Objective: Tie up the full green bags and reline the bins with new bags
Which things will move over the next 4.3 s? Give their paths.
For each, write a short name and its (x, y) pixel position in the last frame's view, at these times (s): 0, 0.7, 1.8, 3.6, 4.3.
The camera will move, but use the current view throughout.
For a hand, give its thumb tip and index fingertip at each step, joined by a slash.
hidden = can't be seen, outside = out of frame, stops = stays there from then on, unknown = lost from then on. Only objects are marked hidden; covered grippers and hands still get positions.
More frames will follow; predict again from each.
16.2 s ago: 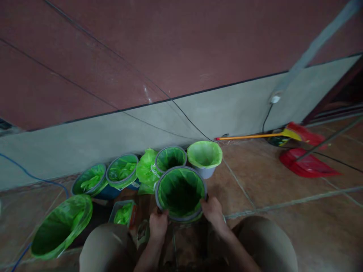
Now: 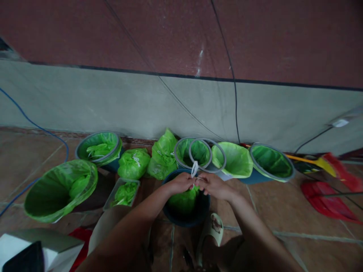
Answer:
left hand: (196, 180)/(196, 189) (193, 185)/(196, 187) (180, 174)/(180, 176) (189, 181)/(199, 180) (192, 178)/(195, 175)

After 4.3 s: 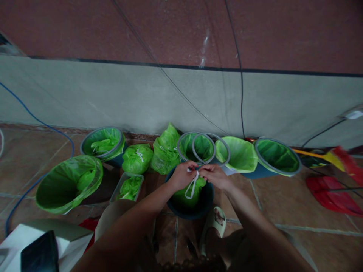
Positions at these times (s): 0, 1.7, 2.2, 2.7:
full green drawstring bag: (189, 190) (139, 138) (112, 139) (112, 139)
left hand: (195, 172)/(199, 169) (141, 134)/(137, 127) (156, 143)/(155, 137) (132, 156)/(135, 155)
right hand: (200, 173)/(200, 177) (142, 102)/(141, 98) unknown

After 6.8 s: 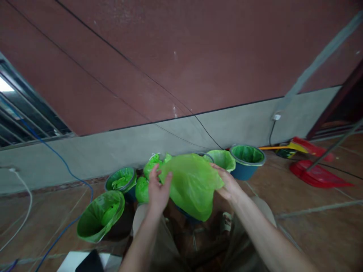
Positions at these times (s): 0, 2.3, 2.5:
empty green bin bag: (192, 184) (172, 198) (165, 199)
left hand: (170, 173)/(159, 163) (132, 229)/(136, 223) (125, 226)/(125, 226)
right hand: (204, 168)/(204, 167) (203, 168)/(203, 170) (203, 173)/(203, 174)

